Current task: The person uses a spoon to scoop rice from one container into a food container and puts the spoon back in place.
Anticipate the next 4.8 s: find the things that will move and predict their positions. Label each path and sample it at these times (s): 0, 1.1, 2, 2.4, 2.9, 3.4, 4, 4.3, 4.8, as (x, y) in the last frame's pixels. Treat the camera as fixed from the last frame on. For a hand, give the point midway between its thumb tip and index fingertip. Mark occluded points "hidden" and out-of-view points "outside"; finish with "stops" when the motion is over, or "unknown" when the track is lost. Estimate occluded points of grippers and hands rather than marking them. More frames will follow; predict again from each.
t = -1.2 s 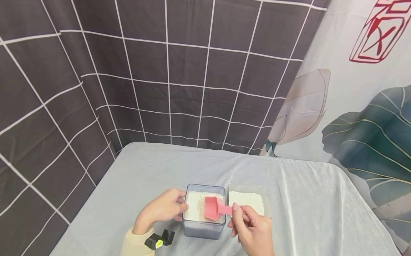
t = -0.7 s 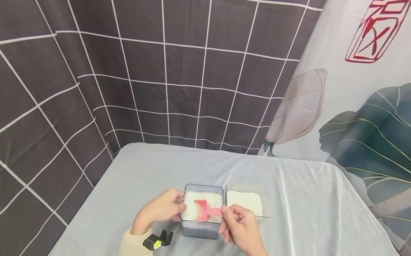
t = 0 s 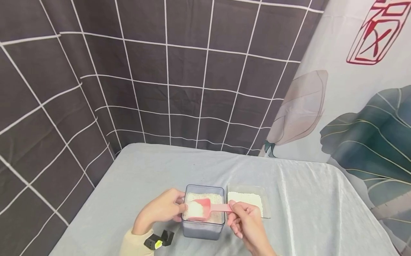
pink plastic scoop: (206, 208) (220, 199) (258, 188) (258, 194) (258, 193) (254, 188) (238, 195) (225, 202) (218, 205)
right hand: (233, 211) (249, 202) (288, 193) (282, 195) (283, 196) (282, 193) (268, 199) (255, 205) (242, 210)

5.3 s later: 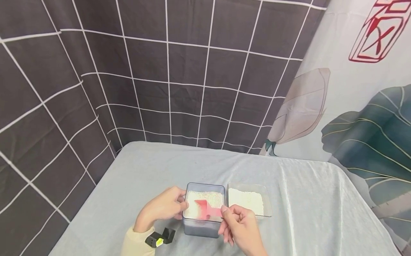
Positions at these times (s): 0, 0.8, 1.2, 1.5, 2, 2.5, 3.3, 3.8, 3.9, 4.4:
pink plastic scoop: (207, 210) (206, 208) (211, 202) (216, 199) (220, 198) (227, 194) (259, 185) (260, 193) (260, 193) (263, 189)
right hand: (227, 217) (232, 212) (239, 207) (244, 204) (248, 202) (257, 199) (288, 192) stops

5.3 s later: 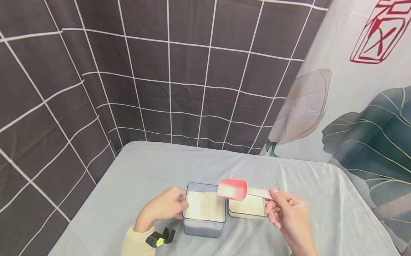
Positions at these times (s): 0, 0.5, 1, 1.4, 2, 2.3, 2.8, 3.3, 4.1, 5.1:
pink plastic scoop: (242, 190) (226, 198) (219, 204) (218, 201) (210, 204) (209, 205) (209, 204) (210, 199) (222, 193) (255, 186)
right hand: (273, 198) (254, 204) (241, 209) (236, 203) (229, 205) (229, 205) (232, 202) (236, 200) (250, 196) (284, 194)

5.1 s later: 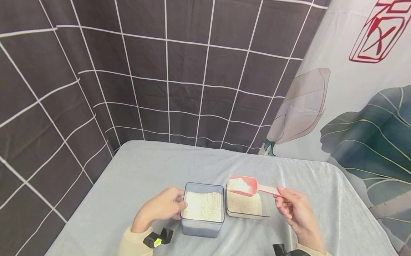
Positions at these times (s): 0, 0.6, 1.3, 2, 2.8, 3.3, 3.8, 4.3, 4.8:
pink plastic scoop: (253, 186) (263, 198) (267, 196) (266, 197) (265, 194) (259, 188) (242, 190) (221, 199) (215, 202)
right hand: (282, 194) (286, 200) (291, 200) (287, 199) (288, 195) (287, 190) (272, 193) (247, 196) (232, 202)

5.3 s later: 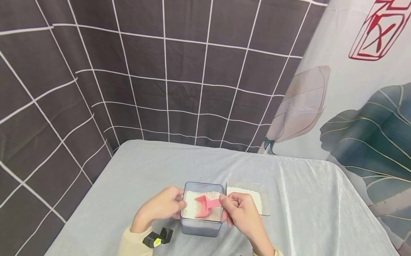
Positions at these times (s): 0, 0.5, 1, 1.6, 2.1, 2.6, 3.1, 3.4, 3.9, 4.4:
pink plastic scoop: (207, 205) (207, 204) (205, 205) (213, 197) (220, 194) (229, 190) (250, 186) (265, 186) (277, 193) (276, 194)
right hand: (225, 205) (226, 203) (228, 202) (241, 196) (248, 194) (259, 193) (281, 191) (296, 192) (306, 196) (303, 196)

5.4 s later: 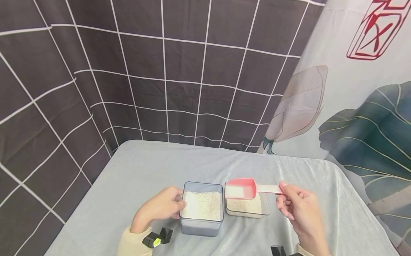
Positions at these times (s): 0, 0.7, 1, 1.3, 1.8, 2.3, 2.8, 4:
pink plastic scoop: (252, 188) (219, 199) (214, 201) (212, 201) (205, 205) (205, 204) (203, 204) (217, 194)
right hand: (283, 190) (243, 194) (236, 197) (229, 202) (222, 205) (223, 203) (226, 201) (245, 193)

